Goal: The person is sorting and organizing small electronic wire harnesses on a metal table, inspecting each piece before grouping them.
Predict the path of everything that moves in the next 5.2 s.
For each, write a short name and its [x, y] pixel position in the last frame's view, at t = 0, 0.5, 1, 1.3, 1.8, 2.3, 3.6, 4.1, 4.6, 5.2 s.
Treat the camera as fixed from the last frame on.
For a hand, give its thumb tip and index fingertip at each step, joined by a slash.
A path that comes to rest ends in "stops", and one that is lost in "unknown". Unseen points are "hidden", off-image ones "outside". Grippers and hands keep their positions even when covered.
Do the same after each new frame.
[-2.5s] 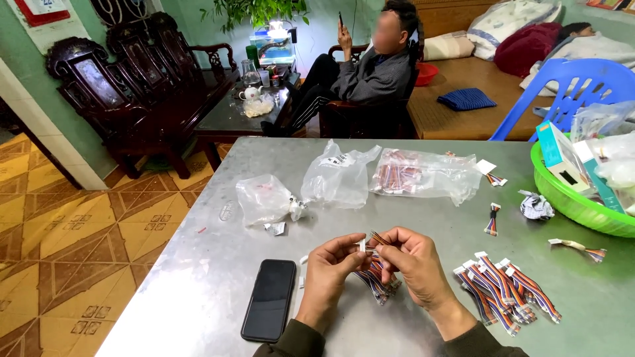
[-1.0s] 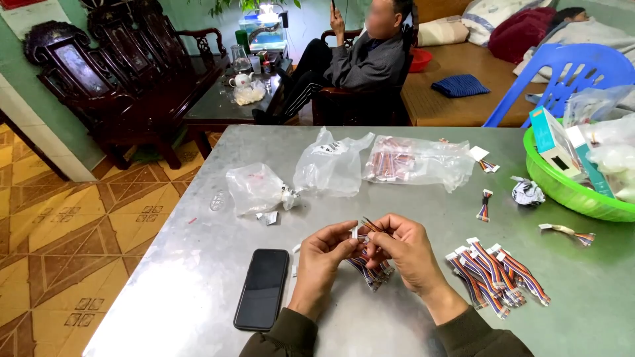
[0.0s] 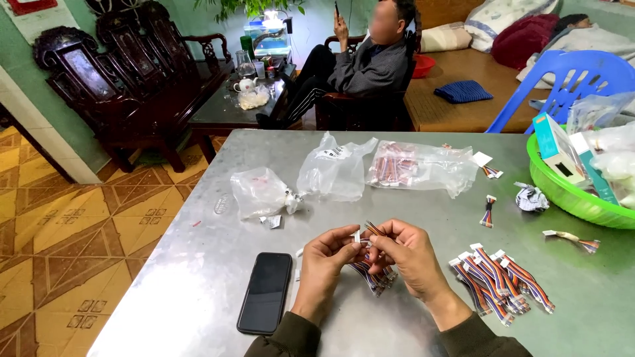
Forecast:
left hand: [359, 244]/[359, 229] [358, 244]/[357, 228] [358, 244]/[357, 228] [358, 245]/[357, 228] [359, 245]/[359, 229] [358, 244]/[357, 234] [356, 239]/[356, 241] [357, 240]/[357, 239] [358, 239]/[355, 235] [359, 245]/[359, 230]

